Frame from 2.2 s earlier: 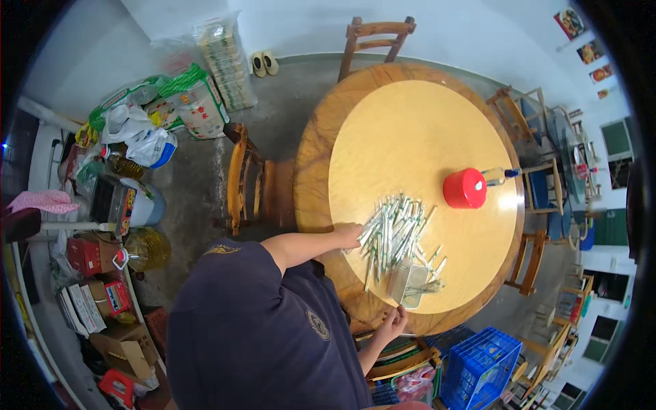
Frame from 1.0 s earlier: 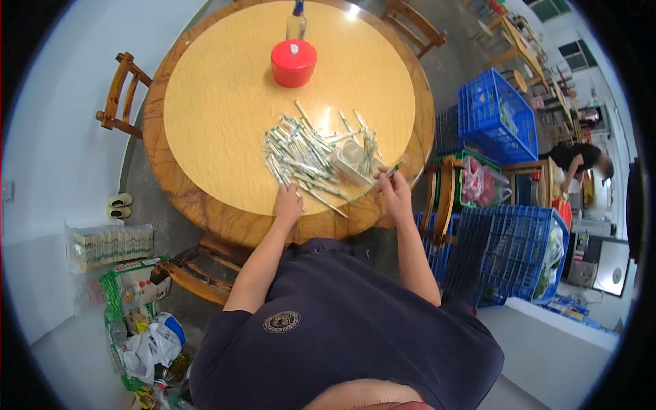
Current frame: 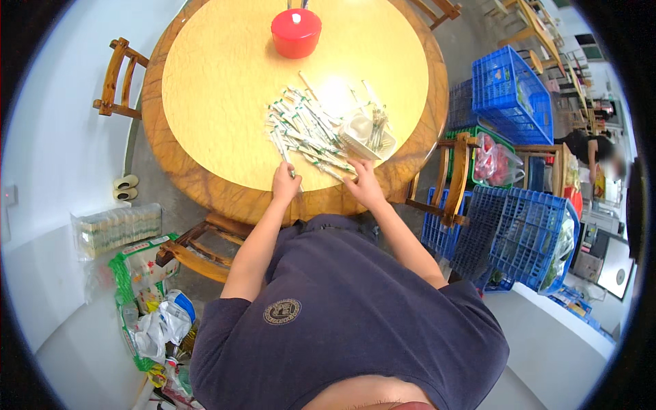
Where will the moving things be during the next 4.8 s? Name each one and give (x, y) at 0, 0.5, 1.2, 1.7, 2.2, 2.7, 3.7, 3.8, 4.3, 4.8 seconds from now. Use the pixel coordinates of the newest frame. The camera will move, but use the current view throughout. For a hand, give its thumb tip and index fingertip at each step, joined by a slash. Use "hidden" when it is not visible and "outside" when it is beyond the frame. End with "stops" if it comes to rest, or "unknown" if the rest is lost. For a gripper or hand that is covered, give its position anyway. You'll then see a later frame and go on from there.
wrapped chopstick pair: (284, 153) (290, 171) (362, 152) (381, 129) hidden hidden hidden hidden hidden hidden
wrapped chopstick pair: (329, 170) (329, 170) (329, 170) (336, 188) (336, 191) (350, 190) (443, 190) (459, 177) (455, 154) hidden
wrapped chopstick pair: hidden hidden hidden hidden hidden hidden (364, 200) (356, 199) (354, 203) (395, 184)
left hand: (298, 176)/(292, 168) (298, 194)/(294, 183) (350, 190)/(351, 179) (325, 187)/(331, 178) (328, 184)/(330, 177) (341, 198)/(341, 191) (368, 192)/(370, 195) (359, 191)/(362, 194) (356, 204)/(357, 203) (387, 193)/(388, 184)
right hand: (348, 177)/(351, 160) (344, 188)/(345, 173) (361, 169)/(360, 163) (383, 138)/(391, 126) (359, 183)/(362, 173) (342, 171)/(339, 167) (408, 166)/(407, 152) (420, 154)/(423, 136) (416, 138)/(420, 117) (407, 175)/(399, 156)

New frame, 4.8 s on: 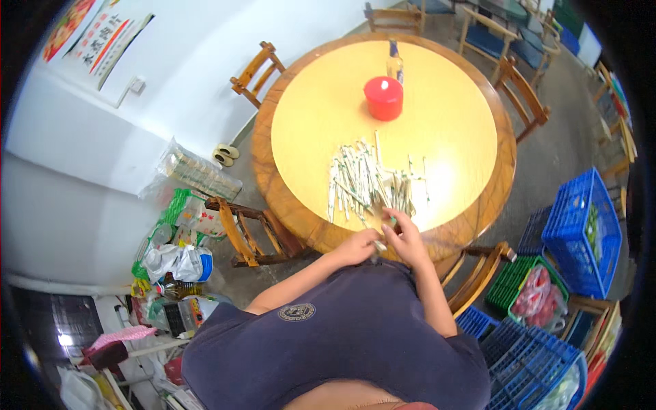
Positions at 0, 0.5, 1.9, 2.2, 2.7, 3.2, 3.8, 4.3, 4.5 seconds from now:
wrapped chopstick pair: (381, 236) (416, 202) hidden hidden hidden hidden hidden hidden hidden
wrapped chopstick pair: hidden (333, 192) (333, 192) (333, 192) (331, 193) (348, 223) (334, 208) (383, 212) (375, 201)
left hand: (376, 245)/(384, 240) (371, 229)/(374, 226) (344, 221)/(335, 213) (337, 218)/(325, 216) (333, 216)/(327, 214) (335, 243)/(332, 241) (319, 236)/(317, 234) (352, 241)/(350, 235) (356, 233)/(356, 229)
right hand: (386, 227)/(388, 208) (416, 199)/(419, 186) (411, 202)/(410, 191) (414, 216)/(416, 205) (425, 233)/(426, 228) (416, 223)/(414, 217) (388, 238)/(387, 228) (361, 254)/(357, 251) (371, 246)/(368, 244)

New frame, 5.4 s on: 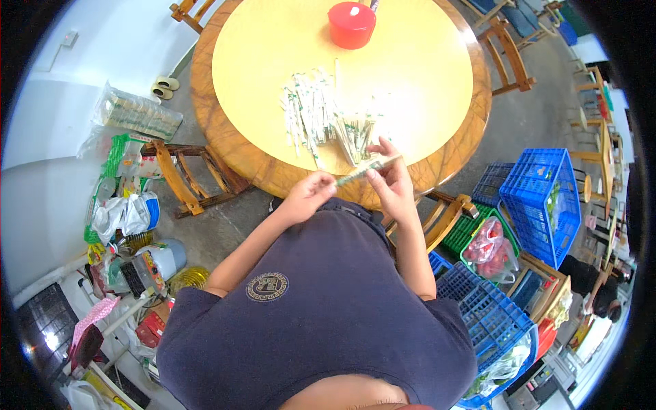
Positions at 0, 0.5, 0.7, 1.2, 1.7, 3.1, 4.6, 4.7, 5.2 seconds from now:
wrapped chopstick pair: (367, 169) (359, 141) hidden hidden hidden hidden hidden hidden hidden
small bunch of wrapped chopsticks: hidden hidden hidden hidden hidden hidden (345, 205) (357, 202) (362, 150)
left hand: (331, 188)/(333, 186) (308, 171)/(307, 165) (306, 159)/(302, 155) (312, 155)/(309, 152) (327, 178)/(324, 172) (287, 146)/(284, 145) (300, 219)/(305, 211) (312, 211)/(318, 204) (310, 170)/(312, 165)
right hand: (369, 171)/(380, 141) (369, 150)/(378, 129) (373, 159)/(380, 140) (389, 189)/(389, 182) (365, 162)/(367, 142) (388, 169)/(388, 162) (324, 205)/(334, 195) (331, 204)/(337, 198) (362, 153)/(368, 141)

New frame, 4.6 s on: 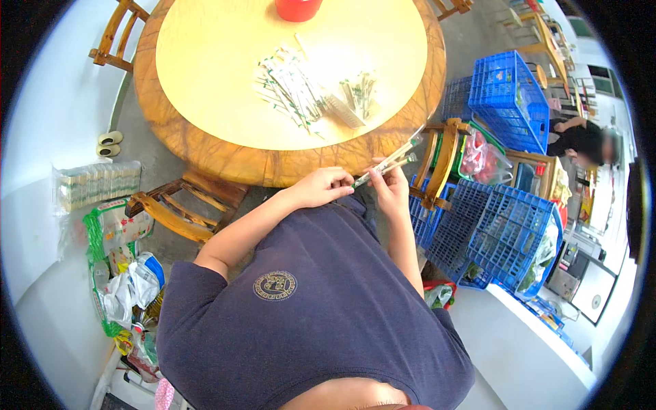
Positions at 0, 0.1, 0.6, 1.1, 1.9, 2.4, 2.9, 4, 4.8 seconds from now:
small bunch of wrapped chopsticks: (388, 162) (398, 155) (384, 106) hidden hidden hidden hidden hidden hidden
bunch of wrapped chopsticks: hidden hidden hidden hidden hidden (285, 102) (282, 103) (385, 109) (342, 118)
left hand: (351, 193)/(350, 184) (360, 181)/(360, 172) (333, 144)/(331, 139) (338, 119)/(322, 109) (332, 124)/(321, 125) (303, 112)/(292, 114) (300, 118)/(288, 114) (391, 140)/(385, 120) (356, 128)/(349, 122)
right hand: (371, 169)/(373, 157) (376, 166)/(377, 159) (385, 109)/(386, 96) (383, 114)/(383, 98) (392, 132)/(389, 125) (399, 125)/(396, 119) (400, 130)/(397, 124) (395, 113)/(389, 102) (388, 98)/(388, 79)

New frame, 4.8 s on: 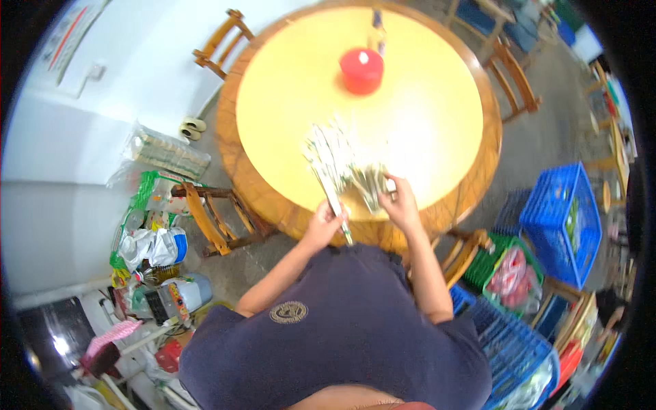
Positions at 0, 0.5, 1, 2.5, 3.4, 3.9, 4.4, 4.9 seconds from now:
bunch of wrapped chopsticks: (334, 201) (374, 211) (369, 209) (379, 193) (393, 200) hidden hidden hidden
bunch of wrapped chopsticks: hidden hidden hidden hidden hidden hidden (320, 167) (308, 175)
left hand: (343, 214)/(341, 206) (379, 232)/(378, 222) (370, 226)/(368, 221) (345, 219)/(350, 213) (344, 220)/(348, 216) (326, 197)/(322, 198) (334, 180)/(323, 183) (317, 191)/(315, 192)
right hand: (381, 194)/(387, 175) (378, 207)/(382, 195) (383, 203)/(384, 193) (388, 187)/(390, 175) (391, 197)/(394, 198) (391, 203)/(395, 187) (404, 228)/(405, 221) (401, 229)/(401, 221)

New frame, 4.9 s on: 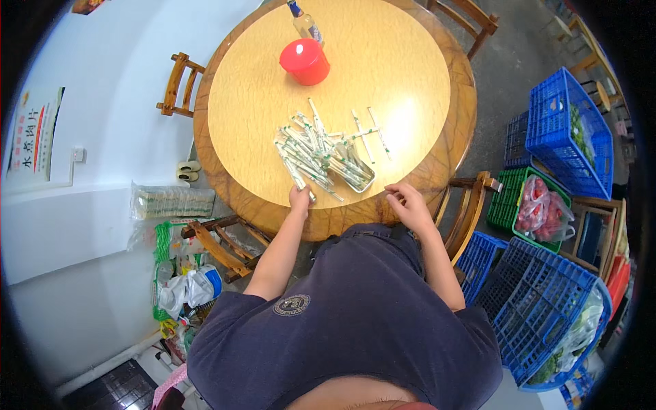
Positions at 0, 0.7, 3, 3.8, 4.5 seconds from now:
bunch of wrapped chopsticks: (295, 173) (266, 195) (365, 196) (352, 208) (300, 197)
left hand: (309, 185)/(307, 186) (278, 214)/(281, 212) (351, 228)/(356, 221) (354, 219)/(358, 217) (310, 213)/(316, 217)
right hand: (391, 197)/(389, 189) (386, 204)/(384, 194) (362, 190)/(358, 171) (366, 198)/(362, 177) (349, 179)/(338, 163)

